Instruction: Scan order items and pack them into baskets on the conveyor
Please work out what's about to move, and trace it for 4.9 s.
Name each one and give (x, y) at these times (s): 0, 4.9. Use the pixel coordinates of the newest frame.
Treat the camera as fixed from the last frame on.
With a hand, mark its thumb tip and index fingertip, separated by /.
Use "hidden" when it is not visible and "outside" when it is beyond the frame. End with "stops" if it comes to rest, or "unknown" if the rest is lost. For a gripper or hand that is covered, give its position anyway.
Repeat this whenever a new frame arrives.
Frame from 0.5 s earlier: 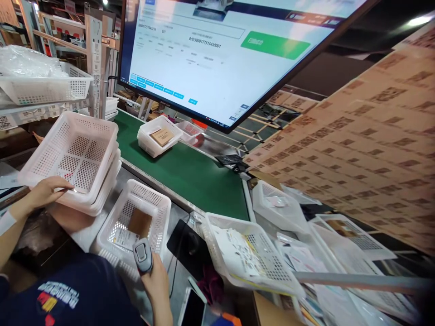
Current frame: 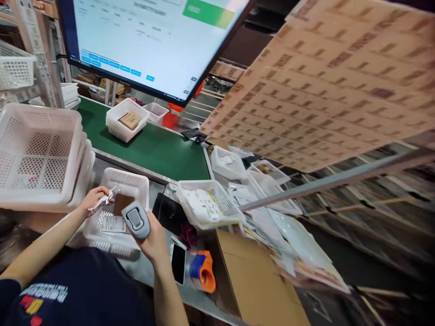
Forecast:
gray handheld barcode scanner: (136, 220) (154, 209)
left hand: (109, 194)/(108, 196) (45, 169)/(45, 164)
right hand: (133, 228)/(135, 222) (149, 214)/(150, 208)

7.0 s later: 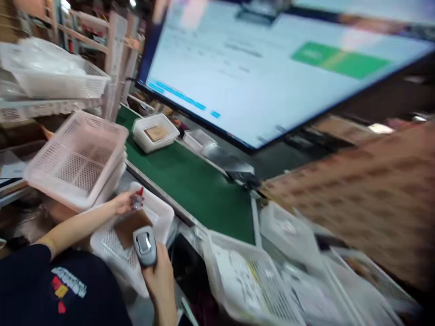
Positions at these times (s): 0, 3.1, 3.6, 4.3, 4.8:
gray handheld barcode scanner: (145, 246) hidden hidden (193, 271) (155, 251)
small brown cardboard piece: hidden (81, 167) (111, 170) (145, 236) (145, 236)
left hand: (140, 193)/(142, 198) (91, 164)/(86, 165) (100, 169)/(103, 160) (77, 188)/(78, 189) (79, 181)/(79, 180)

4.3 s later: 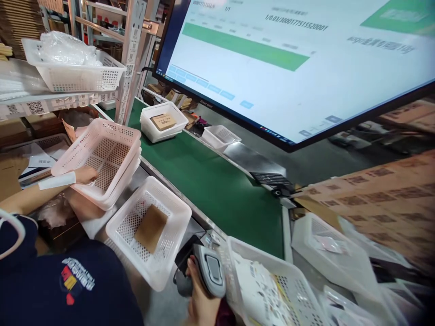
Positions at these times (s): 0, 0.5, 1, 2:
gray handheld barcode scanner: (208, 271) (167, 246) (145, 220) (147, 234)
white barcode label: hidden (92, 179) (148, 182) (129, 229)
tiny white box: hidden hidden (81, 176) (104, 162)
left hand: (92, 179)/(93, 180) (94, 173)/(94, 172) (141, 178)/(139, 174) (102, 168)/(103, 162)
right hand: (188, 258)/(197, 258) (154, 248)/(160, 240) (146, 234)/(149, 217) (148, 246)/(146, 233)

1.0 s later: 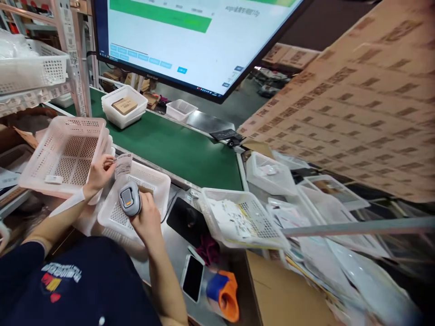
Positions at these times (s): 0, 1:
gray handheld barcode scanner: (129, 198) (135, 210)
white barcode label: (123, 165) (118, 212)
tiny white box: (54, 179) (74, 159)
left hand: (115, 164)/(113, 161) (76, 167)/(76, 162)
right hand: (133, 209)/(132, 194) (138, 219)/(134, 209)

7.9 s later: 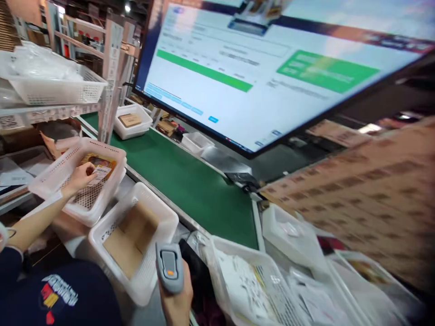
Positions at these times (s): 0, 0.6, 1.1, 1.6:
gray handheld barcode scanner: (169, 267) (146, 257) (143, 257) (146, 263)
white barcode label: (100, 173) (136, 222) (131, 248) (131, 248)
yellow product box: (101, 164) (101, 164) (104, 162) (110, 146)
left hand: (98, 173)/(95, 174) (136, 219)/(138, 210) (109, 166)/(110, 161) (112, 148)/(113, 142)
right hand: (164, 275)/(174, 265) (146, 275)/(147, 254) (143, 271)/(146, 264) (147, 280)/(149, 273)

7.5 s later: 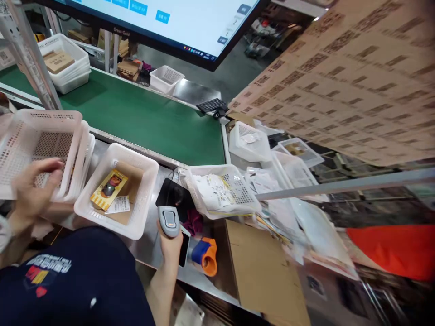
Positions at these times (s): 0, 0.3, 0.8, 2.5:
gray handheld barcode scanner: (169, 221) (161, 224) (150, 202) (290, 203)
yellow product box: (109, 188) (114, 186) (116, 177) (113, 211)
left hand: (62, 170)/(61, 159) (122, 198)/(118, 175) (111, 171)/(120, 176) unknown
right hand: (158, 220)/(164, 218) (151, 225)/(157, 221) (141, 207)/(147, 202) (280, 187)/(275, 198)

